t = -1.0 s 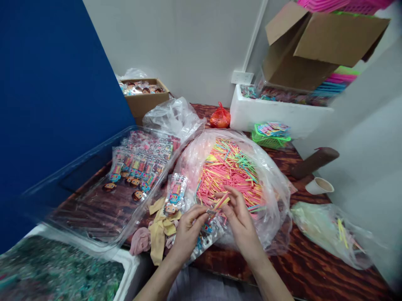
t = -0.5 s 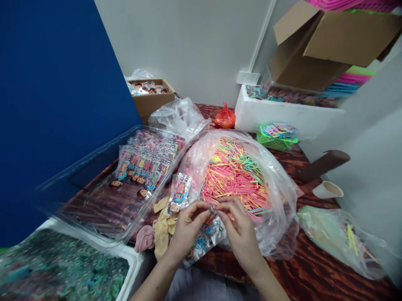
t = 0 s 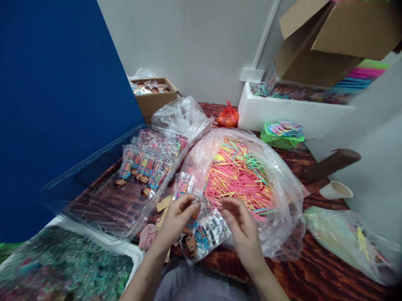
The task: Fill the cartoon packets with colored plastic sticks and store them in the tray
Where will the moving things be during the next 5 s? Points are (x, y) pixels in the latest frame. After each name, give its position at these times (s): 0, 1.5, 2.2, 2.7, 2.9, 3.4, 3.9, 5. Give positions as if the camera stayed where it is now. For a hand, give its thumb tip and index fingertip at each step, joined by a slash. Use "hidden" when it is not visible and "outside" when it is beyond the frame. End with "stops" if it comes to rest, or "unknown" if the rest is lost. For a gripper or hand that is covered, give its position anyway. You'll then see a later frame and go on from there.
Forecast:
cartoon packet: (190, 203) (184, 193) stops
small bunch of pink and yellow plastic sticks: hidden hidden (242, 215) (243, 216) (240, 214) (236, 217) (235, 221) (233, 223)
cartoon packet: (205, 234) (205, 234) (205, 234) (205, 234) (205, 234) (205, 234) (205, 234) (210, 225)
left hand: (199, 204)/(200, 204) (200, 217)/(204, 210) (219, 215)/(224, 207) (231, 223)/(238, 207) (231, 223)/(237, 209) (232, 223)/(232, 200) (208, 225)/(208, 212) (203, 216)/(204, 218)
right hand: (225, 211)/(221, 203) (241, 197)/(237, 198) (241, 210)/(240, 210) (242, 213)/(243, 206) (239, 211)/(237, 209) (232, 219)/(227, 216) (231, 219)/(226, 221) (231, 222)/(225, 222)

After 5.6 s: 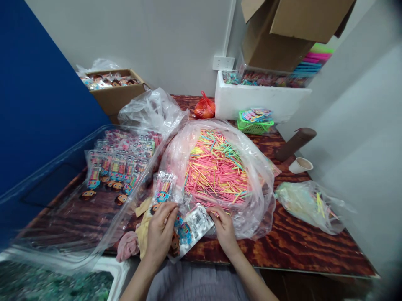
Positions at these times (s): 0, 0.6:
small bunch of pink and yellow plastic sticks: (214, 213) (225, 204)
right hand: (212, 214)/(206, 213) (227, 203)/(221, 198)

